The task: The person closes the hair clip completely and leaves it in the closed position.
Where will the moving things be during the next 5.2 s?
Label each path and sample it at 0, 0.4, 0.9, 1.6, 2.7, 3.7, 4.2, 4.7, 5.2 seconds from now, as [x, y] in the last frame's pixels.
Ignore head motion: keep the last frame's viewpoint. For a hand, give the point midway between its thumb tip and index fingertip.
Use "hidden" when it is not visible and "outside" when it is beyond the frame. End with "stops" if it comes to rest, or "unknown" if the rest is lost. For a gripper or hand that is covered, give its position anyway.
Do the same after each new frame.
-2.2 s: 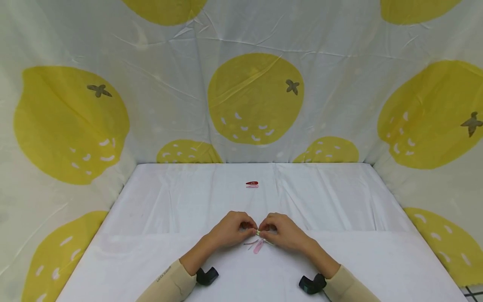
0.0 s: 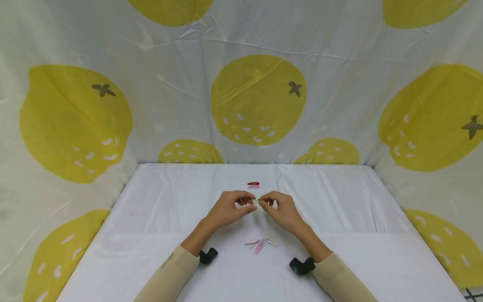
light green hair clip: [255, 201] [255, 192] [256, 184] [255, 186] [255, 184] [255, 185] stops
left hand: [251, 204] [251, 195] [250, 186] [247, 189] stops
right hand: [254, 203] [254, 194] [254, 186] stops

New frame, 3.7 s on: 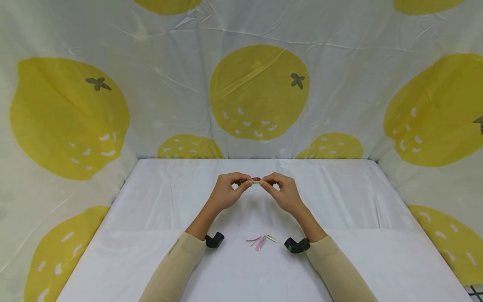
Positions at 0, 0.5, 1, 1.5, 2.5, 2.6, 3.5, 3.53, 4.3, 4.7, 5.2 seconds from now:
left hand: [248, 184] [248, 184] [247, 184] [246, 185] [245, 186] [245, 185] [245, 185] [245, 185] [244, 186] [244, 190] [240, 195]

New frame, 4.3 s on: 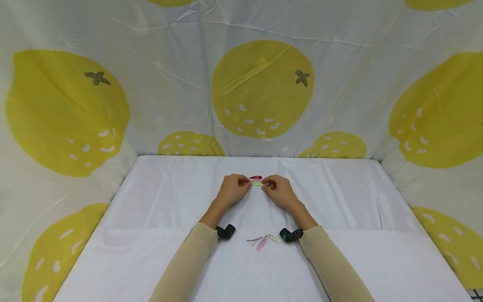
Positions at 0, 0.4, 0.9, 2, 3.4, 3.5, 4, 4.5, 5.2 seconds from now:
left hand: [246, 184] [245, 189] [242, 194] [243, 209] [251, 227] [252, 228] [253, 234] stops
right hand: [258, 186] [259, 189] [260, 193] [269, 211] [269, 233] [268, 234] [265, 243] [265, 242] [266, 238]

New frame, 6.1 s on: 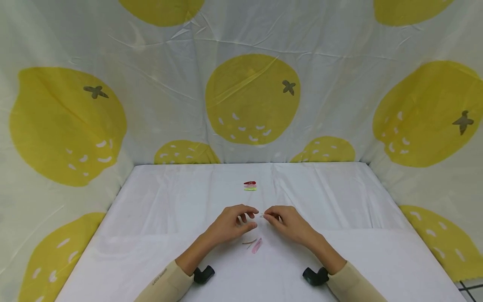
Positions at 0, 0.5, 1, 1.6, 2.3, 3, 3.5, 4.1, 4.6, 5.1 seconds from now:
pale yellow hair clip: [261, 216] [257, 207] [254, 192] [252, 188] stops
left hand: [252, 221] [253, 213] [251, 192] [247, 190] stops
right hand: [259, 220] [256, 208] [252, 195] [250, 189] stops

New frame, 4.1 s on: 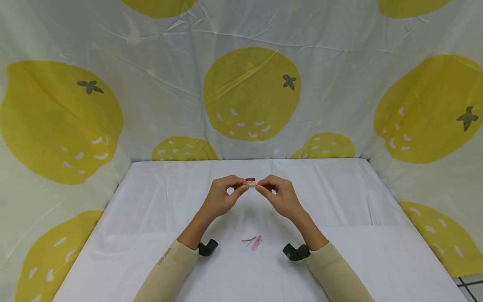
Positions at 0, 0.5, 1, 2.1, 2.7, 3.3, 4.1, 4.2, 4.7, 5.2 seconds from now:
left hand: [244, 189] [243, 189] [243, 188] [240, 188] [240, 190] [240, 189] [239, 193] [239, 194] [237, 202] [238, 211]
right hand: [252, 189] [252, 189] [252, 188] [250, 188] [250, 190] [250, 190] [253, 194] [253, 194] [256, 202] [258, 208]

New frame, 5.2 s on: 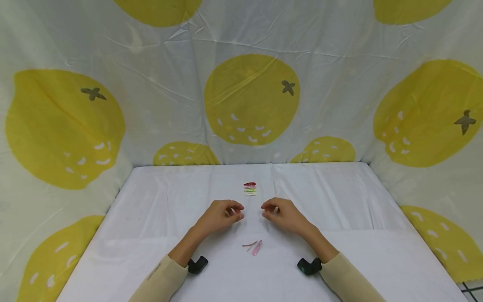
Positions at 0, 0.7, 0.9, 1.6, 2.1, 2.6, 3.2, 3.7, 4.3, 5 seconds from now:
pink hair clip: [257, 248] [257, 248] [257, 248] [257, 248] [255, 246] [255, 242] [256, 232] [256, 222] [258, 207] [258, 200]
left hand: [238, 215] [241, 232] [241, 236] [242, 245] [247, 247] [250, 246] [250, 235] [251, 224] [254, 208] [252, 200]
right hand: [258, 213] [256, 229] [254, 234] [255, 243] [256, 243] [254, 240] [254, 232] [254, 225] [254, 212] [257, 204]

